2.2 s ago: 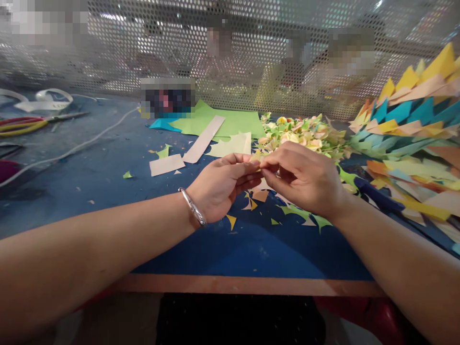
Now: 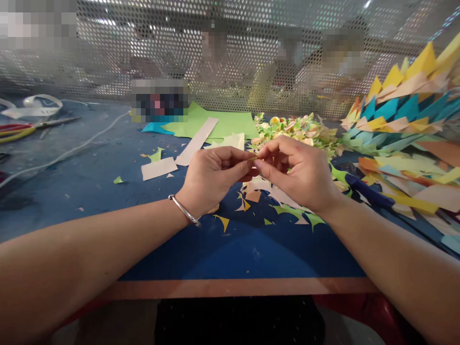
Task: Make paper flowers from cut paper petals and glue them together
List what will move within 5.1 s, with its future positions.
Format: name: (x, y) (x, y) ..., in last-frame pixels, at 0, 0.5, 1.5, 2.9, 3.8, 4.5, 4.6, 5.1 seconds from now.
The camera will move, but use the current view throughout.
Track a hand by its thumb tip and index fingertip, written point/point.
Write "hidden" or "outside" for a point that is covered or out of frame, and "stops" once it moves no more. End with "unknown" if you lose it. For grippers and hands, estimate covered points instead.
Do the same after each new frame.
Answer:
left hand: (256, 164)/(257, 160) (256, 166)/(258, 161) (257, 169)/(256, 163) (256, 167)/(255, 169) (258, 168)/(255, 173) (258, 189)/(258, 186) (256, 197)/(258, 190) (253, 202)/(257, 200)
right hand: (256, 166)/(261, 165) (257, 167)/(260, 167) (259, 167)/(264, 172) (259, 168)/(266, 173) (259, 168)/(265, 171) (263, 167)/(272, 171) stops

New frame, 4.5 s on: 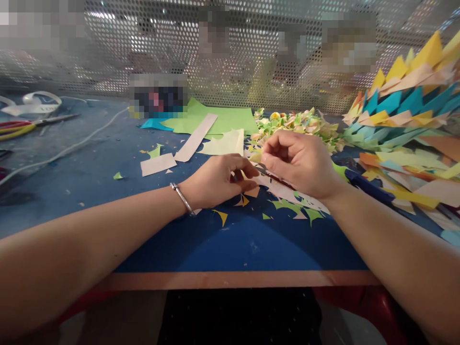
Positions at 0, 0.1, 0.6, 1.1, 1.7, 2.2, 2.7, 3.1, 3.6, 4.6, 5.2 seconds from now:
yellow paper petal: (257, 157) (258, 155) (257, 157) (256, 158) (256, 157) (256, 159) (254, 161) (249, 163) (252, 162) (254, 165) (250, 168)
peach paper petal: (252, 192) (252, 192) (253, 194) (253, 197) (250, 163) (254, 160) (253, 159) (248, 156) (249, 157) stops
left hand: (256, 184)/(257, 181) (255, 192)/(257, 185) (251, 197)/(256, 195) (248, 197)/(256, 200) (249, 169)/(245, 168) (253, 159)/(244, 154) (250, 160)/(243, 154) (247, 159)/(237, 151) (246, 161)/(238, 154) (254, 171)/(241, 162) (251, 165)/(246, 165)
right hand: (261, 162)/(270, 165) (263, 160)/(272, 164) (263, 162)/(270, 165) (262, 163)/(268, 167) (264, 162)/(271, 165) (262, 164)/(267, 169) (262, 164)/(269, 169) (258, 166)/(260, 165) (256, 163)/(263, 166) (257, 164)/(263, 169) (255, 167)/(256, 169)

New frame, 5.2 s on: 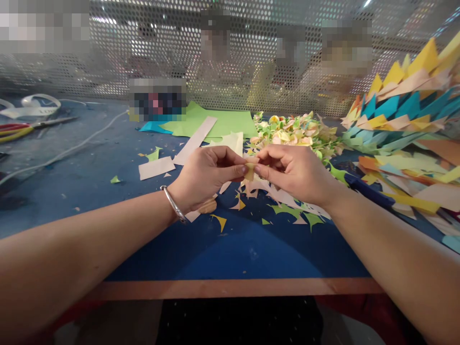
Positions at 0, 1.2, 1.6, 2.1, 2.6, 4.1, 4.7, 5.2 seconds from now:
left hand: (250, 170)/(245, 169) (252, 174)/(240, 165) (251, 174)/(241, 169) (251, 177)/(241, 169) (255, 171)/(243, 168) (251, 168)/(243, 161) (247, 168)/(237, 159) (243, 163)/(235, 159)

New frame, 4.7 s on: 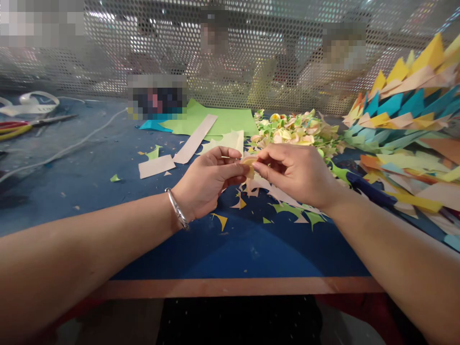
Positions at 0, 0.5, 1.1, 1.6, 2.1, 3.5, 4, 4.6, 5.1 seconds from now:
yellow paper petal: (249, 170) (247, 168) (246, 162) (247, 163) (253, 165) (244, 161) (245, 162) (249, 158) (249, 161)
peach paper petal: (248, 162) (247, 161) (247, 158) (249, 157) (254, 159) (247, 157) (250, 155) (251, 151) (252, 156)
blue hot glue gun: (369, 189) (369, 189) (369, 189) (369, 189) (369, 189) (369, 189) (362, 174) hidden hidden
left hand: (247, 166)/(238, 157) (244, 161)/(236, 157) (250, 165)/(238, 156) (253, 167)/(241, 154) (255, 168)/(256, 161) (245, 161)/(244, 155) (247, 162)/(245, 156) (249, 163)/(244, 159) (250, 166)/(244, 162)
right hand: (256, 167)/(262, 175) (255, 166)/(259, 176) (257, 163)/(259, 173) (259, 161)/(264, 172) (258, 161)/(264, 169) (342, 172)/(343, 176) (356, 187)/(364, 182) unknown

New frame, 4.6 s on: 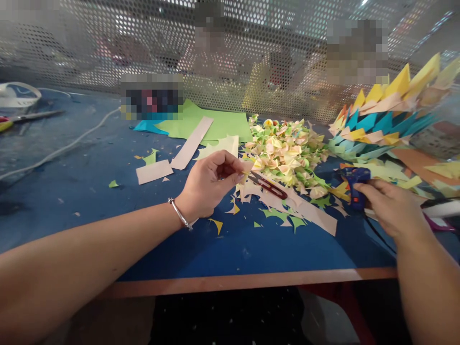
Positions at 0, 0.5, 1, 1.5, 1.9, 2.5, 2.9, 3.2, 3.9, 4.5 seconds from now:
yellow paper petal: (244, 172) (245, 175) (248, 179) (252, 188) (253, 191) (254, 191) (253, 190) (255, 187) (250, 192) (247, 192)
peach paper petal: (247, 167) (247, 170) (250, 175) (255, 182) (258, 185) (258, 185) (258, 183) (258, 182) (254, 187) (251, 187)
blue hot glue gun: hidden hidden (342, 194) (316, 205) (312, 207) (311, 209) (315, 209) (320, 207) (347, 181) (337, 196)
left hand: (245, 177)/(240, 174) (245, 180)/(240, 176) (245, 184)/(242, 179) (248, 190)/(246, 187) (253, 193)/(248, 190) (253, 194)/(250, 190) (253, 192)/(248, 187) (255, 191)/(248, 185) (252, 197)/(244, 182) (252, 196)/(246, 179)

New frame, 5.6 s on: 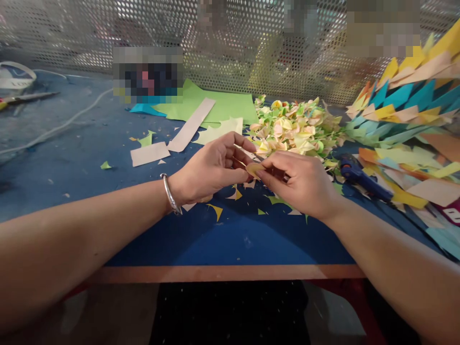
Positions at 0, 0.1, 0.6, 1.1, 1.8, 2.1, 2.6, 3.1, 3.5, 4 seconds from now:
left hand: (255, 178)/(256, 153) (255, 178)/(255, 155) (254, 175)/(253, 159) (257, 167)/(251, 174) (256, 172)/(250, 178) (252, 172)/(246, 179) (258, 165)/(253, 171) (253, 164)/(254, 167) (257, 162)/(261, 164) (257, 162)/(255, 164)
right hand: (255, 174)/(261, 181) (257, 173)/(259, 181) (255, 179)/(257, 182) (260, 173)/(263, 181) (251, 175)/(262, 179) (250, 173)/(261, 180) (257, 173)/(262, 178) (257, 172)/(259, 174) (256, 174)/(259, 174) (250, 180)/(256, 169)

